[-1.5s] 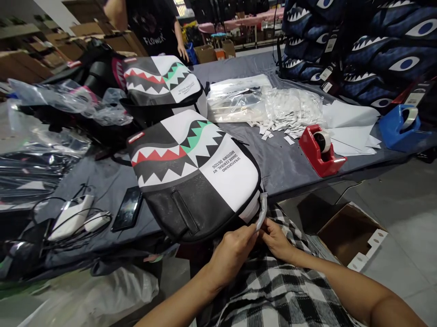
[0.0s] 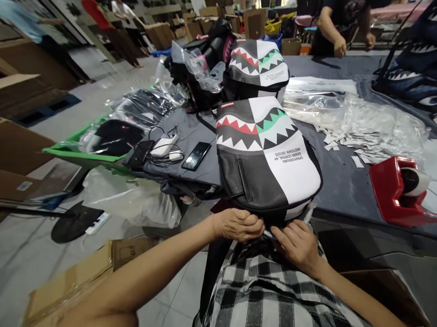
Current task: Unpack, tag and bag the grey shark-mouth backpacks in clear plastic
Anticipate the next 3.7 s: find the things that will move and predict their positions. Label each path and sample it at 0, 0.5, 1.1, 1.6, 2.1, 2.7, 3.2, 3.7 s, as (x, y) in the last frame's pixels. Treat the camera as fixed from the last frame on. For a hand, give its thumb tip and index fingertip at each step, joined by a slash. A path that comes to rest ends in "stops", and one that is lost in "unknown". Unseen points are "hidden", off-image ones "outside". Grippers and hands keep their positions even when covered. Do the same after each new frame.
grey and white shark-mouth backpack: (266, 159) (265, 157) (262, 163) (271, 170) (314, 176) (286, 171) (280, 163) (276, 150)
left hand: (252, 231)/(265, 236) (256, 244)/(256, 235) (250, 229)/(252, 236) (225, 184)/(226, 176) (261, 179)/(277, 177) (241, 145)/(239, 140) (232, 102)/(230, 106) (229, 119)/(230, 124)
right hand: (276, 234)/(269, 229) (275, 232)/(266, 224) (326, 205)/(326, 196) (311, 185)/(305, 179) (283, 185)/(281, 184) (270, 191)/(262, 174) (266, 138)/(258, 131) (233, 132)/(239, 138)

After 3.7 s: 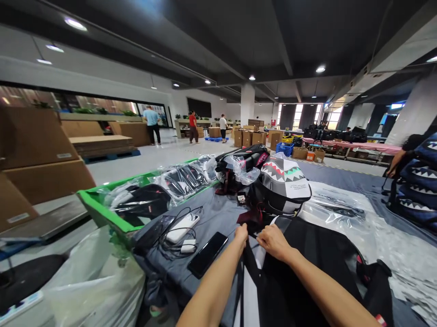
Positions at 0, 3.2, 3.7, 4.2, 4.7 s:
grey and white shark-mouth backpack: (307, 277) (319, 309) (313, 305) (306, 318) (322, 326)
left hand: (256, 219)/(255, 223) (361, 270)/(357, 260) (348, 285)/(350, 297) (292, 246)/(288, 242) (302, 247)/(304, 235)
right hand: (259, 240)/(264, 247) (364, 239)/(365, 230) (342, 217)/(345, 213) (319, 240)/(319, 226) (338, 266)/(339, 251)

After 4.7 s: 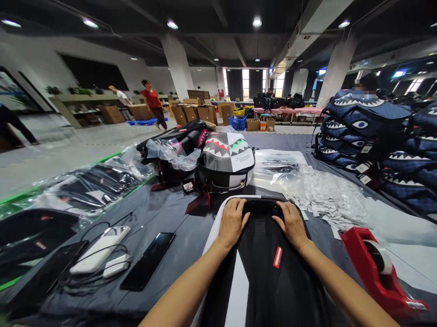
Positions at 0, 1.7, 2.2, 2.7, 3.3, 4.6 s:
grey and white shark-mouth backpack: (263, 263) (267, 248) (265, 238) (267, 238) (258, 238) (257, 238)
grey and white shark-mouth backpack: (227, 156) (227, 156) (227, 156) (200, 163) stops
grey and white shark-mouth backpack: (227, 180) (227, 180) (227, 180) (215, 180) (211, 184) (211, 184)
left hand: (246, 212)/(247, 201) (268, 211)/(262, 200) (270, 214)/(264, 202) (270, 215)/(266, 198) (260, 203)/(263, 204) (260, 233)/(258, 216)
right hand: (275, 215)/(275, 203) (276, 197)/(270, 190) (246, 175)/(246, 179) (208, 179)/(212, 180) (259, 220)/(256, 217) (255, 266)/(255, 265)

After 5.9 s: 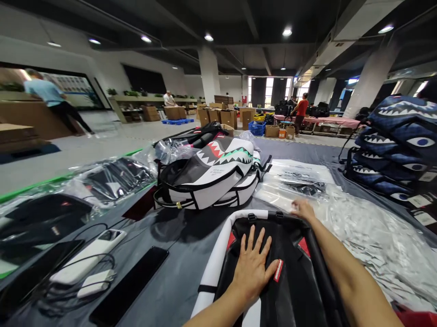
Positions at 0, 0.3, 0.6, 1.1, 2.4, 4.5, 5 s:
grey and white shark-mouth backpack: (270, 277) (269, 274) (267, 282) (270, 271) outside stops
clear plastic bag: (290, 193) (288, 190) (292, 190) (291, 193) (318, 237) (392, 295) outside
left hand: (278, 260)/(272, 237) (279, 259)/(272, 236) (279, 258)/(273, 236) (279, 260)/(272, 237) (284, 256)/(275, 252) (226, 255)/(219, 241) (361, 244)/(345, 235)
right hand: (289, 206)/(293, 204) (290, 202)/(295, 208) (297, 188)/(298, 193) (296, 207)/(299, 212) (327, 198)/(327, 214) unknown

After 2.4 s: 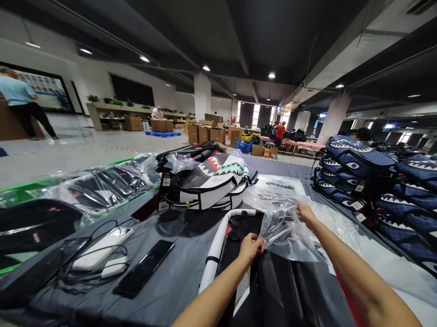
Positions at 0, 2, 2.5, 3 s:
clear plastic bag: (287, 223) (322, 246) (373, 254) (320, 205)
left hand: (265, 237)/(259, 238) (228, 232)/(221, 227) (307, 220)/(301, 218) (263, 198)/(259, 200)

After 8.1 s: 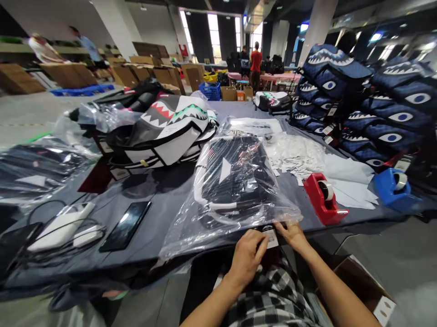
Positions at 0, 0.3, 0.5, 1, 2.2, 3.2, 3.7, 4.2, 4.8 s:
clear plastic bag: (232, 189) (228, 188) (233, 189) (231, 190) (231, 185) (225, 187) stops
white tissue paper sheet: hidden hidden hidden hidden hidden hidden (347, 192) (353, 188) (291, 265)
left hand: (264, 237)/(266, 235) (254, 223)/(252, 221) (237, 231)/(242, 231) (246, 227)/(242, 224) (240, 231)/(242, 226) unknown
right hand: (274, 219)/(276, 221) (273, 222)/(271, 225) (274, 179)/(268, 180) (273, 196)/(274, 202) (249, 222)/(242, 221) (336, 209)/(328, 208) (341, 195)/(343, 199) (348, 188)/(350, 195) (287, 259)/(297, 257)

